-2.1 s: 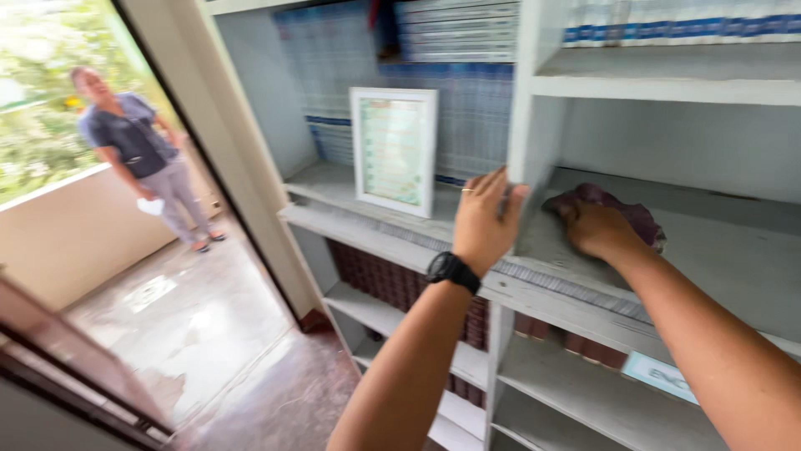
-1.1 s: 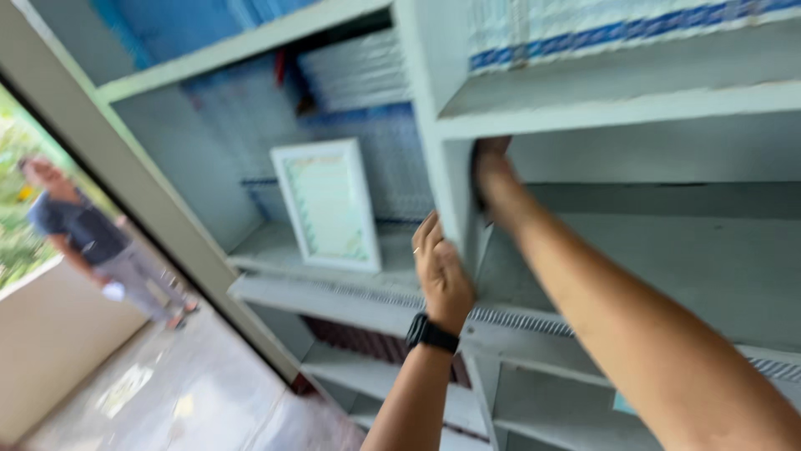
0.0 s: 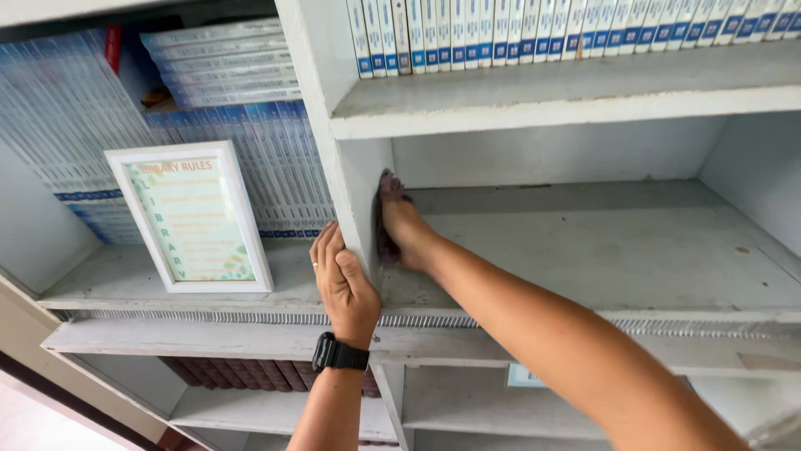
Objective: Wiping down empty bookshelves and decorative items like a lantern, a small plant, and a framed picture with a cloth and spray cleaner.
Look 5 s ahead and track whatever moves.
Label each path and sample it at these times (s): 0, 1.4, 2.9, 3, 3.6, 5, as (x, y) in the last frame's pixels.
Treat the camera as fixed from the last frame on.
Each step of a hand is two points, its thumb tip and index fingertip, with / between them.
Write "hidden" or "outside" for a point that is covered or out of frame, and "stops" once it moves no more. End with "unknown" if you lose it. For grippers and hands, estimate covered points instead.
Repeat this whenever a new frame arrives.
purple cleaning cloth: (388, 213) hidden (598, 192) (510, 168) (635, 170) (657, 197)
left hand: (343, 262)/(348, 229) (367, 269)/(368, 231) (353, 268)/(352, 236) (352, 269)/(350, 236) (342, 270)/(339, 247) (376, 254)/(360, 247)
right hand: (379, 185)/(382, 206) (436, 138)/(435, 119) (546, 207)/(539, 198) (510, 212)/(498, 179) (618, 194)/(611, 178) (646, 254)/(628, 224)

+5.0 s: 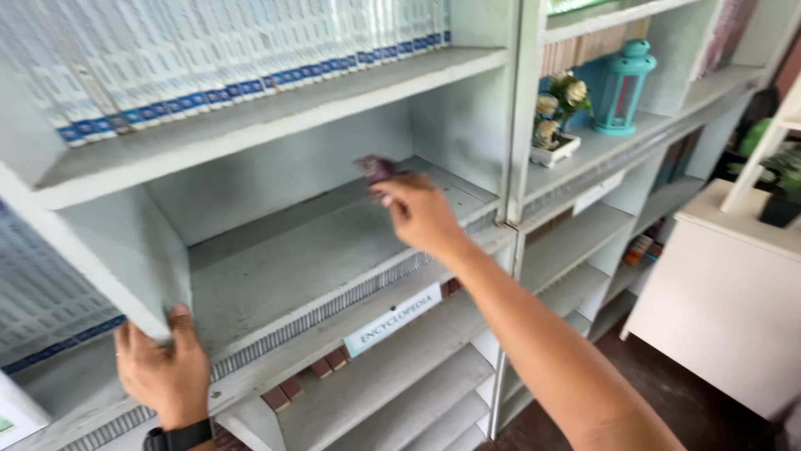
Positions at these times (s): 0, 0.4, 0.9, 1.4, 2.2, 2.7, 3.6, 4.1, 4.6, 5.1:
purple cleaning cloth: (378, 174) (414, 189) (322, 246) (311, 229) (402, 193) (323, 212) (223, 323) (384, 213) (463, 190) (426, 216)
left hand: (180, 314)/(157, 316) (179, 317)/(154, 316) (176, 313)/(157, 309) (185, 312)/(157, 303) (187, 313)/(155, 310) (186, 319)/(155, 311) (163, 323)/(149, 294) (168, 336)/(120, 322) (277, 341)/(251, 318) (278, 332)/(253, 314)
right hand: (390, 213)/(371, 198) (409, 205)/(413, 188) (323, 271)/(310, 260) (324, 250)/(316, 228) (387, 205)/(394, 194) (294, 234)/(305, 215) (240, 313)/(221, 312) (379, 234)/(369, 216) (447, 201)/(456, 213) (435, 210)/(440, 244)

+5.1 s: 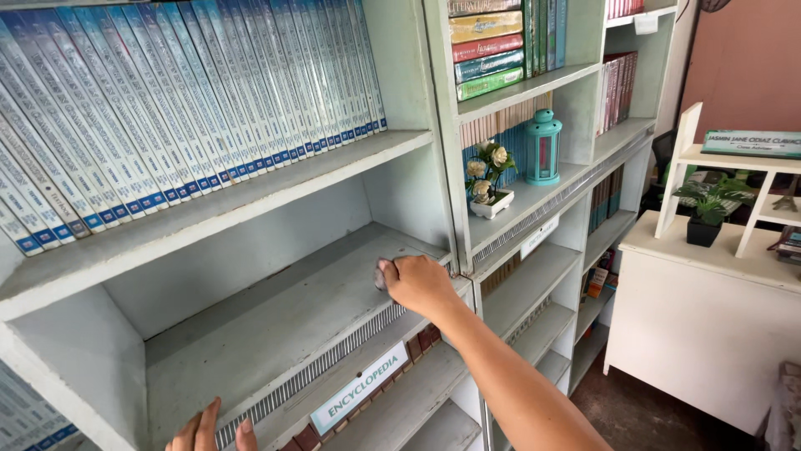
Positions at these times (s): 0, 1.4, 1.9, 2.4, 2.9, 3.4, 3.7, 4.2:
purple cleaning cloth: (382, 276) outside outside outside outside outside outside outside
right hand: (389, 268)/(398, 300) outside outside outside outside outside (587, 440)/(570, 436) outside

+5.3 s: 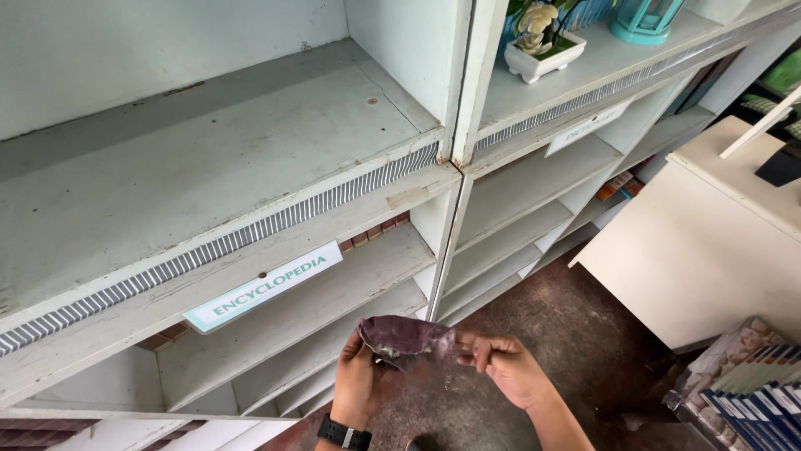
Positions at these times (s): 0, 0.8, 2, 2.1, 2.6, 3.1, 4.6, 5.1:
purple cleaning cloth: (403, 338) (325, 256) (414, 278) (412, 302) (417, 332) (535, 363) (780, 439) (747, 437)
left hand: (381, 343)/(384, 338) (325, 289)/(304, 293) (400, 295)/(411, 264) (398, 334)/(402, 297) (410, 356)/(418, 340) (494, 389)/(484, 382) outside/(662, 443) outside/(662, 449)
right hand: (476, 368)/(473, 373) (426, 329)/(421, 287) (413, 328)/(407, 328) (423, 334)/(413, 329) (429, 354)/(415, 323) (564, 376)/(564, 370) outside (800, 430)/(762, 417)

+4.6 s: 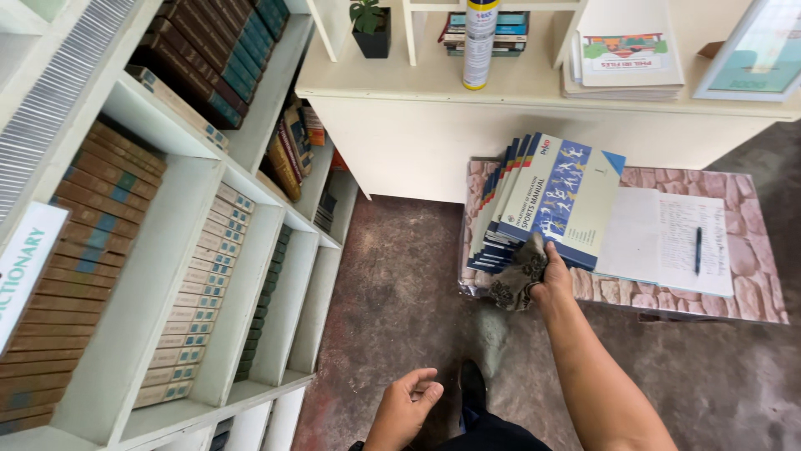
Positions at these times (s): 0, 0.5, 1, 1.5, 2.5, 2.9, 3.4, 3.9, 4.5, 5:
purple cleaning cloth: (518, 276) (493, 304) (462, 342) (379, 435) (370, 386) (372, 373) (255, 448) (256, 421) (274, 402) (366, 346)
blue and cream Sports Manual books: (559, 200) (542, 229) (486, 263) (325, 343) (213, 450) outside outside outside outside outside
left hand: (442, 393)/(440, 379) (444, 398)/(442, 384) (421, 394)/(416, 379) (356, 380)/(359, 382) outside outside outside outside/(253, 450) (269, 447)/(248, 439) outside
right hand: (549, 240)/(538, 246) (514, 271)/(495, 276) (475, 317)/(471, 311) (374, 396)/(363, 394) (372, 348)/(366, 367) (389, 336)/(377, 353) outside/(271, 445) (295, 436)/(266, 430) (307, 414)/(285, 417) (377, 349)/(361, 342)

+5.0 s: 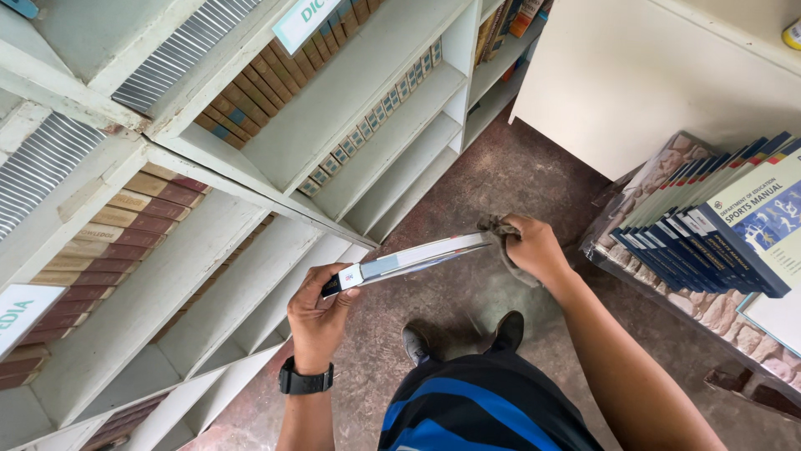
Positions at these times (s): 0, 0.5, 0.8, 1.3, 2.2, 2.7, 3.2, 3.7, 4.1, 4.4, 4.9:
purple cleaning cloth: (503, 241) (412, 249) (441, 240) (502, 238) (488, 254) (474, 243) (420, 286) (435, 287) (531, 167) (489, 203) (497, 195)
blue and cream Sports Manual books: (411, 259) (406, 270) (421, 262) (402, 252) (374, 246) (384, 237) (418, 220) (424, 244) (395, 262) (385, 257) (424, 275)
left hand: (358, 293)/(347, 277) (396, 282)/(384, 262) (365, 287)/(355, 269) (313, 286)/(309, 264) (300, 283)/(317, 278) (338, 280)/(347, 272) (386, 271)/(393, 269) (390, 298)/(394, 286) (354, 316)/(342, 294) (357, 307)/(345, 284) (401, 326)/(398, 313)
right hand: (513, 249)/(498, 235) (444, 273)/(415, 262) (456, 275)/(436, 257) (511, 223)/(506, 216) (471, 222)/(469, 222) (482, 235)/(472, 222) (435, 313)/(426, 290) (457, 300)/(444, 289) (539, 168)/(535, 154) (490, 218)/(491, 201) (502, 195)/(495, 187)

